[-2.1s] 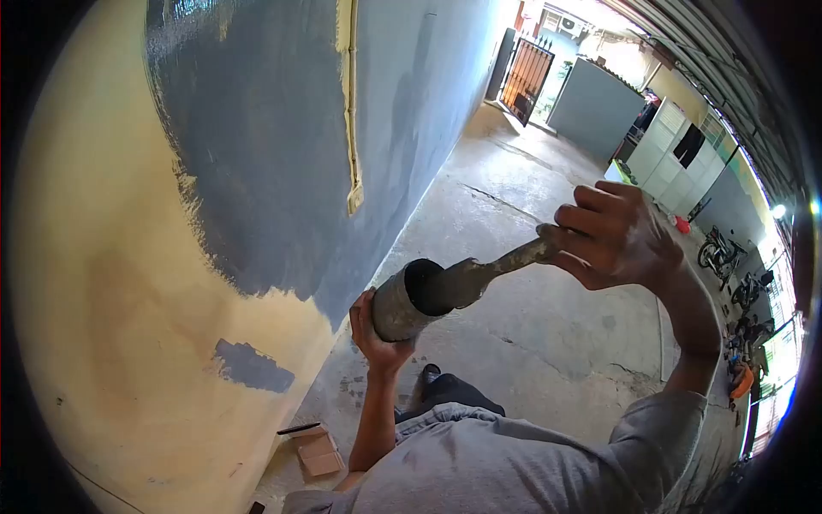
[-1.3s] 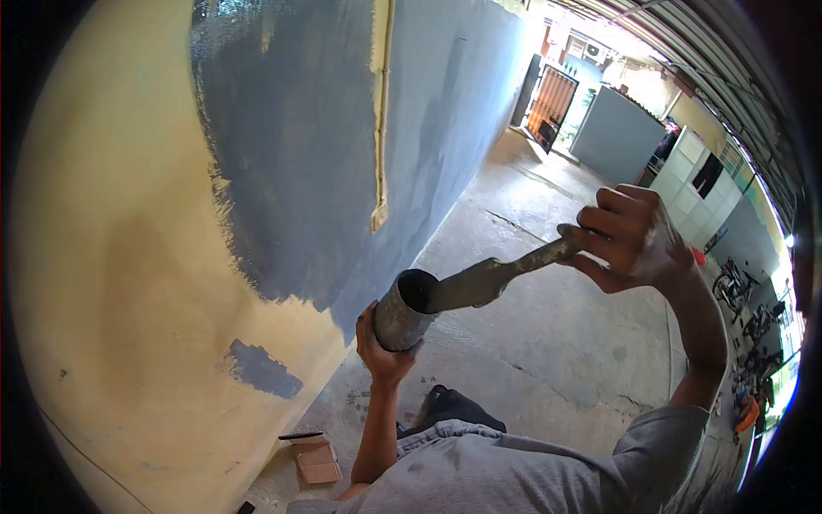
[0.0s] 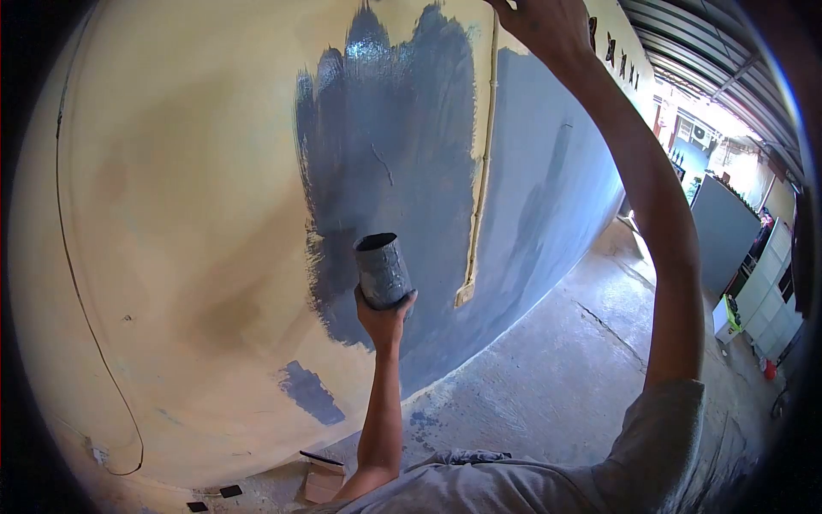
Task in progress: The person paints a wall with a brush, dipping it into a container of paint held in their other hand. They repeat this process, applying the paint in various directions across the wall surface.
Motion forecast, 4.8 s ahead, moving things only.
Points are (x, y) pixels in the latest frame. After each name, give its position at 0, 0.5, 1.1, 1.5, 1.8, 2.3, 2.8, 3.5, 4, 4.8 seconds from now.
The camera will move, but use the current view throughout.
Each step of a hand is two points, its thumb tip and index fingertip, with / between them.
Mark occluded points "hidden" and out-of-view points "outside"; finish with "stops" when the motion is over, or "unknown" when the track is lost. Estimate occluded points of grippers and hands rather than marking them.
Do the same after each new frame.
paintbrush: (445, 209) (430, 240) (416, 225) (418, 171) (423, 349) (394, 187) (389, 392) (352, 367) (322, 235) (314, 222)
gray cylindrical paint container: (383, 270) (344, 337) (323, 397) (318, 416) (317, 421) (318, 420) (294, 438) (294, 453) (277, 452) (276, 456)
left hand: (411, 294)/(369, 278) (378, 360)/(331, 339) (358, 418)/(311, 402) (354, 436)/(306, 422) (356, 438)/(303, 426) (355, 440)/(306, 424) (331, 455)/(282, 441) (331, 471)/(281, 457) (311, 472)/(266, 456) (310, 476)/(266, 458)
right hand: (491, 1)/(506, 5) (481, 264)/(487, 260) (436, 249)/(439, 271) (440, 209)/(435, 226) (437, 367)/(437, 382) (418, 224)/(414, 248) (402, 401)/(411, 406) (367, 387)/(370, 399) (341, 282)/(337, 295) (335, 268)/(331, 283)

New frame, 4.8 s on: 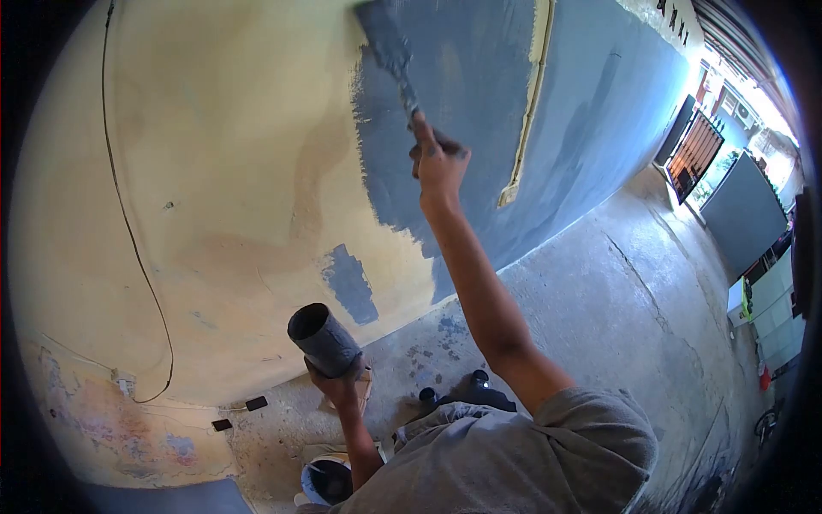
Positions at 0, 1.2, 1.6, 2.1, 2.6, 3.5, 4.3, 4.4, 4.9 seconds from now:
paintbrush: (401, 77) (395, 254) (371, 147) (371, 171) (383, 289) (378, 239) (416, 271) (407, 237) (428, 276)
gray cylindrical paint container: (324, 339) (315, 348) (317, 346) (308, 351) (314, 355) (297, 366) (313, 366) (311, 365) (322, 361)
left hand: (358, 360)/(311, 343) (352, 364)/(304, 356) (353, 364)/(305, 353) (344, 366)/(298, 354) (350, 374)/(301, 360) (334, 380)/(287, 374) (351, 382)/(304, 371) (350, 381)/(300, 371) (364, 373)/(312, 364)
right hand: (419, 120)/(412, 137) (407, 274)/(412, 287) (389, 188)/(388, 199) (391, 202)/(390, 218) (398, 305)/(400, 317) (395, 275)/(393, 271) (421, 290)/(422, 303) (416, 258)/(413, 272) (438, 292)/(438, 305)

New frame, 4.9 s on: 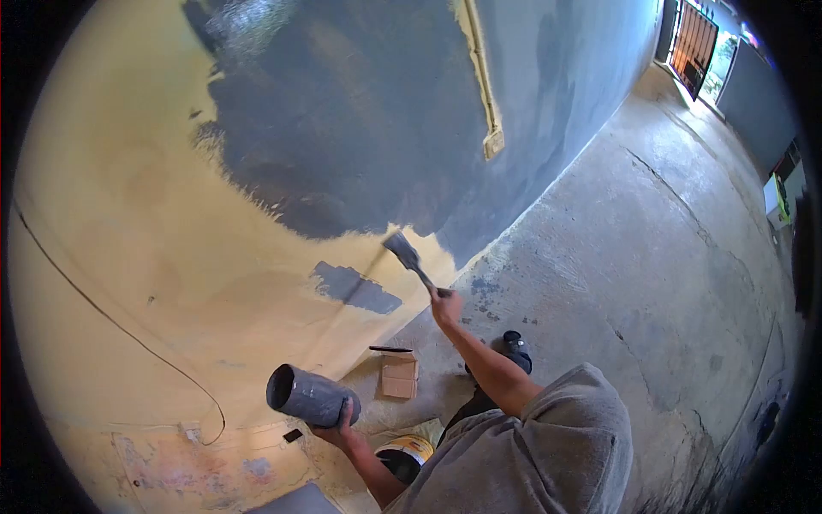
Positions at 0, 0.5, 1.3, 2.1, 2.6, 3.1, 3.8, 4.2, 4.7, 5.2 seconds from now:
paintbrush: (416, 267) (373, 258) hidden (368, 231) (452, 339) (536, 332) (602, 155) (594, 219) (585, 352) (583, 333)
gray cylindrical paint container: (311, 396) (321, 390) (357, 394) (356, 478) (352, 482) (346, 478) (462, 404) (503, 392) (492, 410) (484, 412)
left hand: (349, 401)/(306, 398) (369, 390)/(319, 392) (406, 389)/(355, 408) (402, 478)/(360, 481) (387, 486)/(353, 486) (393, 489)/(345, 476) (508, 419)/(455, 400) (561, 397)/(496, 393) (503, 430)/(486, 403) (534, 423)/(477, 410)
right hand: (430, 283)/(435, 295) (409, 272)/(413, 271) (534, 306)/(540, 303) (410, 188)/(410, 204) (488, 310)/(488, 326) (549, 311)/(541, 319) (650, 226)/(625, 191) (597, 245)/(601, 258) (591, 320)/(596, 327) (561, 314)/(566, 318)

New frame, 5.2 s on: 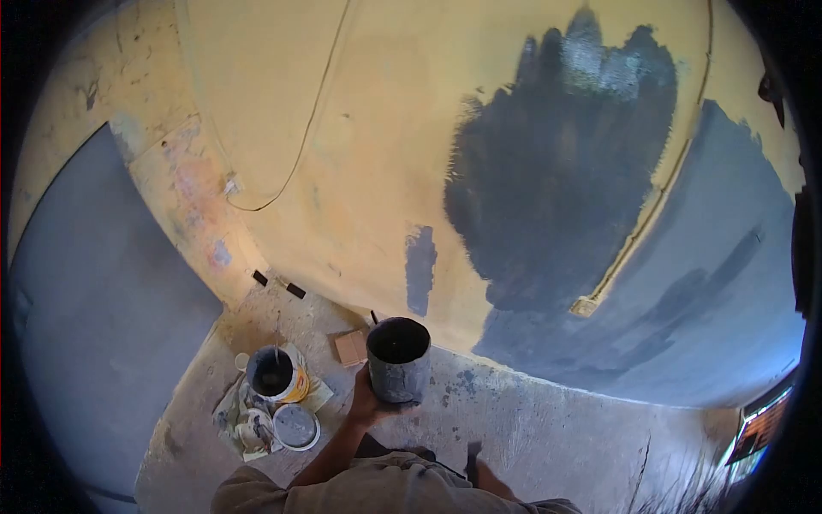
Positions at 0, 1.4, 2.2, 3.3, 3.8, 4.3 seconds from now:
paintbrush: (473, 463) (472, 169) (456, 139) outside (473, 69) (421, 194)
gray cylindrical paint container: (398, 360) (323, 263) (324, 263) (322, 271) stops
left hand: (405, 398)/(394, 360) (316, 282)/(322, 265) (318, 290)/(321, 264) (318, 295)/(316, 271) (326, 305)/(324, 273) (320, 305)/(319, 274)
right hand: (481, 435)/(479, 442) (475, 199)/(476, 213) (469, 155)/(478, 147) (528, 25)/(534, 17) (492, 77)/(497, 70) (431, 209)/(435, 199)

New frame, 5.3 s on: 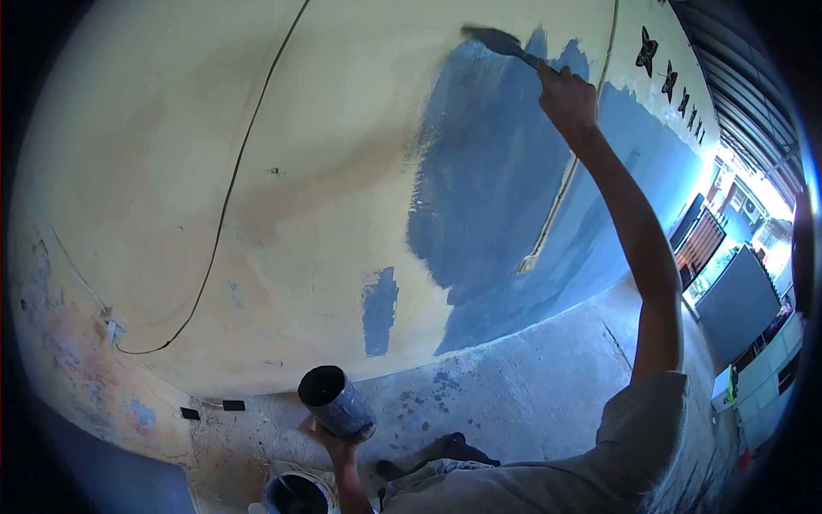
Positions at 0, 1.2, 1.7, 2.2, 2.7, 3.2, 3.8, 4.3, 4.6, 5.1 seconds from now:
paintbrush: (521, 54) (465, 132) (429, 329) (445, 120) (422, 272) (410, 281) (415, 230) (435, 165) (402, 289) (449, 124)
gray cylindrical paint container: (335, 402) (374, 420) (366, 416) (363, 406) (350, 407) (360, 406) (376, 404) (361, 407) (366, 413) (345, 410)
left hand: (365, 426)/(328, 401) (400, 449)/(368, 416) (396, 441)/(362, 409) (392, 436)/(355, 405) (373, 434)/(343, 407) (380, 426)/(352, 402) (405, 432)/(371, 400) (393, 438)/(361, 409) (395, 443)/(360, 412) (372, 439)/(340, 411)
right hand: (544, 89)/(529, 66) (504, 158)/(494, 145) (441, 334)/(448, 331) (450, 162)/(439, 177) (427, 294)/(424, 303) (417, 295)/(413, 302) (423, 255)/(421, 267) (437, 196)/(437, 213) (409, 303)/(412, 312) (452, 152)/(442, 171)

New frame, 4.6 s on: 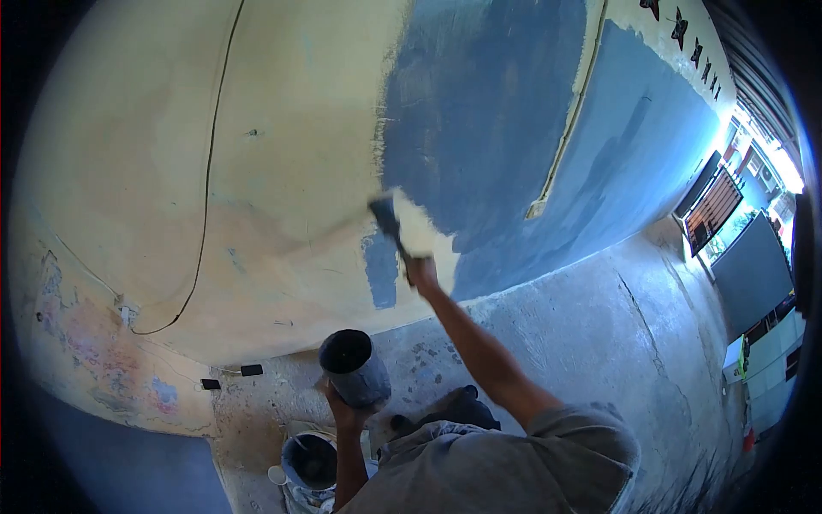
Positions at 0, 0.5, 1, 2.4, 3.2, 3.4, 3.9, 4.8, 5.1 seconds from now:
paintbrush: (396, 238) (418, 60) (400, 193) (442, 263) (493, 182) (586, 26) (515, 218) (577, 144) (566, 129)
gray cylindrical paint container: (355, 369) (334, 366) (338, 362) (366, 353) (407, 322) (444, 300) (499, 286) (512, 281) (518, 265)
left hand: (383, 400)/(349, 368) (360, 396)/(330, 367) (358, 387)/(337, 360) (384, 378)/(362, 351) (428, 348)/(399, 322) (464, 328)/(435, 301) (520, 312)/(488, 283) (522, 298)/(501, 281) (540, 293)/(506, 264)
right hand: (403, 251)/(407, 261) (426, 87)/(416, 109) (407, 210)/(405, 224) (444, 259)/(445, 269) (501, 193)/(501, 200) (588, 49)/(578, 57) (521, 218)/(524, 213) (581, 156)/(578, 167) (573, 143)/(570, 152)

